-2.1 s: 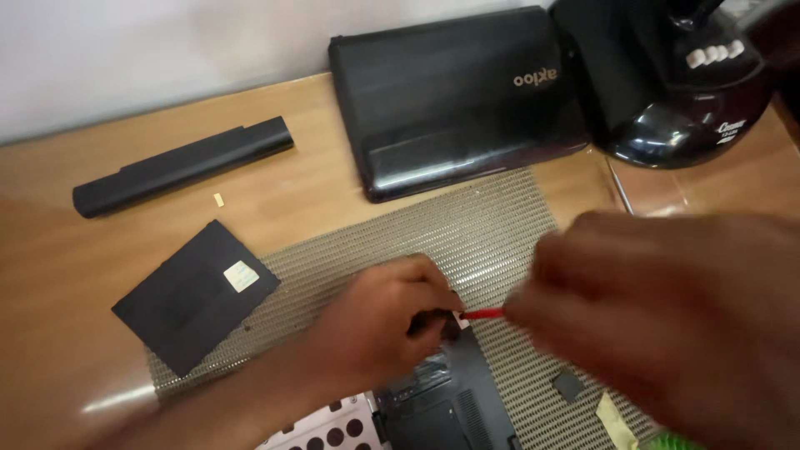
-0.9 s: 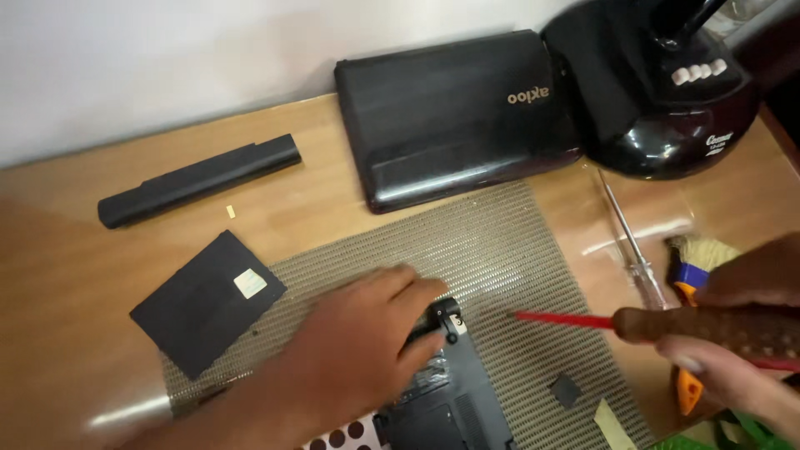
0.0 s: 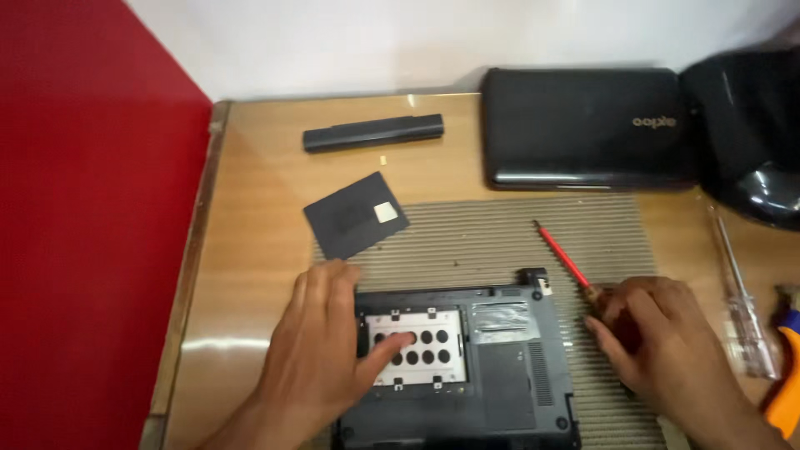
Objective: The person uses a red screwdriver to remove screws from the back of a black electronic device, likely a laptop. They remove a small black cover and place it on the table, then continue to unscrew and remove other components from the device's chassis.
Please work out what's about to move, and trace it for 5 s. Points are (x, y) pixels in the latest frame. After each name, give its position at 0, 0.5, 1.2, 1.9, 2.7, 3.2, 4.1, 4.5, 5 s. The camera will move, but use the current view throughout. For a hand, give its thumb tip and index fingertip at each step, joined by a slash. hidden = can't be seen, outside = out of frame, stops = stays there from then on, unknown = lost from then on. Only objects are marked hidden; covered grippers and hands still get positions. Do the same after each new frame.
red screwdriver: (590, 292) (558, 247) stops
black laptop with open drive bay: (456, 369) (456, 367) (447, 361) (450, 359) outside (282, 414) (398, 401) (394, 388) (377, 400)
left hand: (410, 342)/(362, 278) (379, 336)/(330, 320) (395, 330)/(334, 312) (396, 369)/(336, 286) outside outside/(31, 421) (314, 358)/(284, 296) (326, 341)/(299, 281) (287, 337)/(290, 303)
right hand: (594, 329)/(611, 320) (551, 327)/(548, 279) (540, 338)/(557, 287) (606, 307)/(589, 275) (537, 234)/(533, 252) (433, 246)/(410, 247) (464, 263)/(470, 273) (551, 286)/(547, 286) (548, 282)/(542, 282)

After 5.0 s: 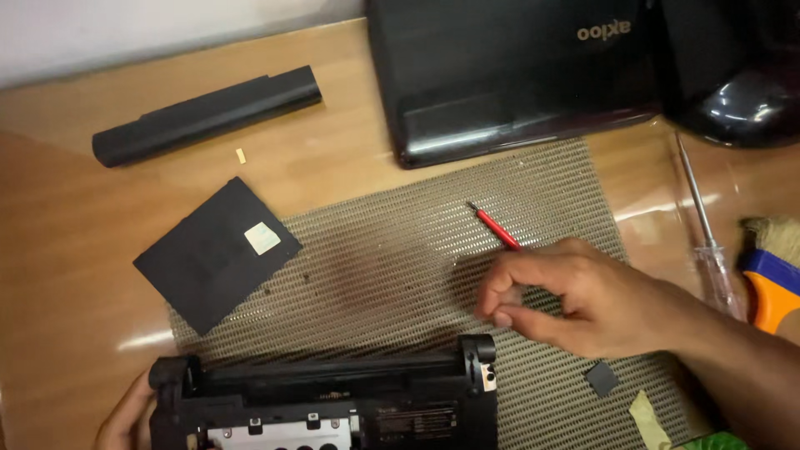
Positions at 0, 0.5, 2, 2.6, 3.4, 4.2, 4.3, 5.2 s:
black laptop with open drive bay: (328, 425) (322, 425) outside (338, 425) (377, 433) outside outside outside
left hand: (181, 418)/(180, 363) (225, 449)/(174, 358) outside/(135, 388) (186, 437)/(160, 365) outside/(164, 386) outside/(171, 392) outside/(172, 392) outside/(143, 418)
right hand: (495, 324)/(488, 321) (511, 318)/(507, 320) (490, 419)/(470, 393) (443, 368)/(454, 362) (490, 374)/(491, 359) (463, 291)/(448, 289) (467, 291)/(456, 289) (470, 337)/(453, 323)

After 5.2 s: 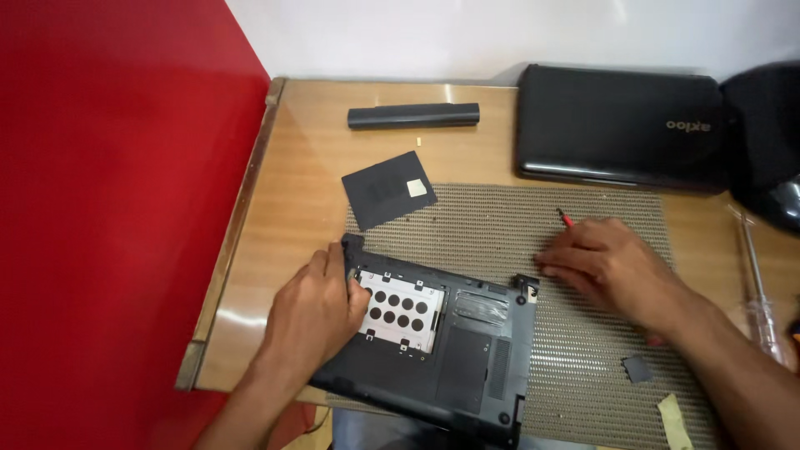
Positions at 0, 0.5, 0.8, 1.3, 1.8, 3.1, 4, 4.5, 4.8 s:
red screwdriver: (588, 247) (588, 247) (614, 277) (613, 286) (625, 260) (627, 225) (603, 336) (601, 340) (603, 354)
small black screw: (434, 219) (434, 219) hidden hidden hidden hidden (462, 370) (464, 366) (471, 360)
left hand: (353, 287)/(338, 251) (400, 203)/(412, 199) (430, 229)/(430, 233) (424, 238)/(433, 239) (346, 335)/(352, 332) (373, 353)/(373, 350) (455, 376)/(451, 363) (457, 372)/(456, 362) (465, 366)/(469, 361)
right hand: (547, 284)/(537, 269) (595, 240)/(592, 232) (592, 250)/(589, 236) (581, 287)/(605, 262) (608, 246)/(608, 242) (668, 227)/(671, 194) (672, 346)/(669, 282) (660, 357)/(667, 295) (647, 374)/(631, 323)

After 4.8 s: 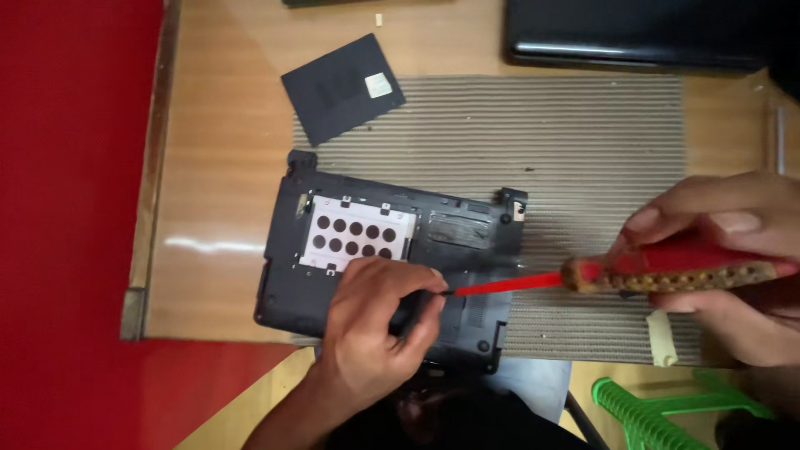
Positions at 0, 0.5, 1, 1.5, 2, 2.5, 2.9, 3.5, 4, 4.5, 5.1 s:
red screwdriver: (600, 274) (620, 307) (614, 300) (608, 295) (590, 331) (641, 312) (648, 320) (637, 326) (635, 333) (641, 362) (644, 367)
left hand: (437, 299)/(441, 294) (462, 309)/(475, 294) (462, 298)/(469, 284) (458, 304)/(463, 288) (454, 328)/(454, 304) (456, 337)/(463, 314) (457, 341)/(462, 314) (459, 336)/(465, 316) (433, 338)/(472, 322) (459, 351)/(483, 338) (462, 342)/(465, 327)
right hand: (655, 299)/(641, 238) (668, 358)/(672, 308) (663, 352)/(682, 304) (647, 352)/(699, 254) (613, 382)/(658, 285) (685, 346)/(710, 307) (694, 360)/(719, 315) (675, 373)/(724, 313) (675, 371)/(702, 328) (679, 417)/(765, 363) (676, 425)/(755, 370)

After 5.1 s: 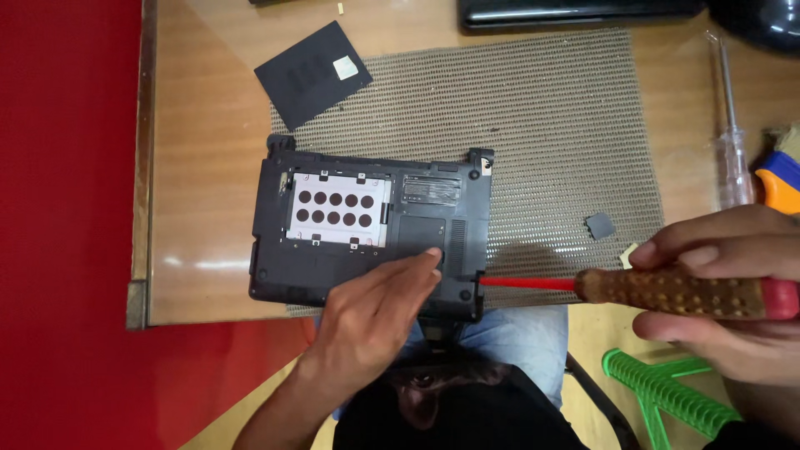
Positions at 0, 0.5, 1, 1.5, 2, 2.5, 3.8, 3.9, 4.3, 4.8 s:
red screwdriver: (608, 286) (608, 292) (606, 300) (592, 304) (560, 300) (671, 257) (624, 278) (622, 275) (626, 275) (632, 281)
left hand: (438, 284)/(434, 263) (435, 291)/(452, 278) (432, 293)/(444, 283) (433, 298)/(423, 252) (428, 296)/(426, 261) (442, 292)/(436, 290) (433, 273)/(433, 280) (431, 274)/(433, 283) (430, 284)/(430, 285) (427, 285)/(428, 279)
right hand: (643, 335)/(701, 268) (640, 346)/(701, 280) (628, 354)/(690, 291) (607, 356)/(662, 289) (574, 343)/(616, 284) (727, 293)/(762, 247) (691, 303)/(714, 266) (688, 301)/(710, 267) (692, 300)/(716, 265) (704, 310)/(727, 277)

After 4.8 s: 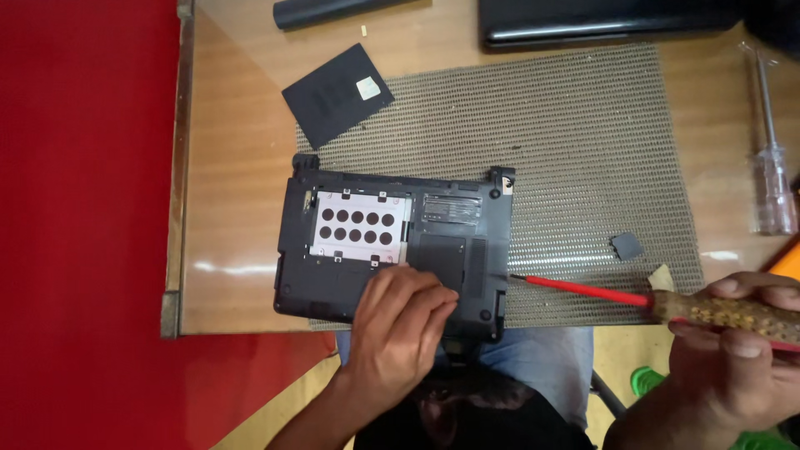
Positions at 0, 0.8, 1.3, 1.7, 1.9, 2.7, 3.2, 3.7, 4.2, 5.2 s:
red screwdriver: (668, 305) (680, 319) (607, 313) (584, 301) (577, 300) (471, 347) (473, 320) (470, 322) (467, 322) hidden
left hand: (451, 308)/(452, 301) (457, 307)/(460, 310) (450, 316)/(461, 298) (439, 311)/(465, 300) (435, 313)/(465, 301) (475, 340)/(479, 305) (459, 328)/(483, 310) (460, 333)/(491, 300) (455, 331)/(493, 297) (449, 333)/(475, 327)
right hand: (748, 340)/(774, 305) (759, 357)/(795, 319) (639, 338)/(686, 298) (608, 329)/(651, 278) (601, 328)/(647, 276) (449, 386)/(437, 327) (484, 373)/(425, 340) (461, 344)/(512, 327) (453, 346)/(510, 323) (468, 348)/(488, 342)

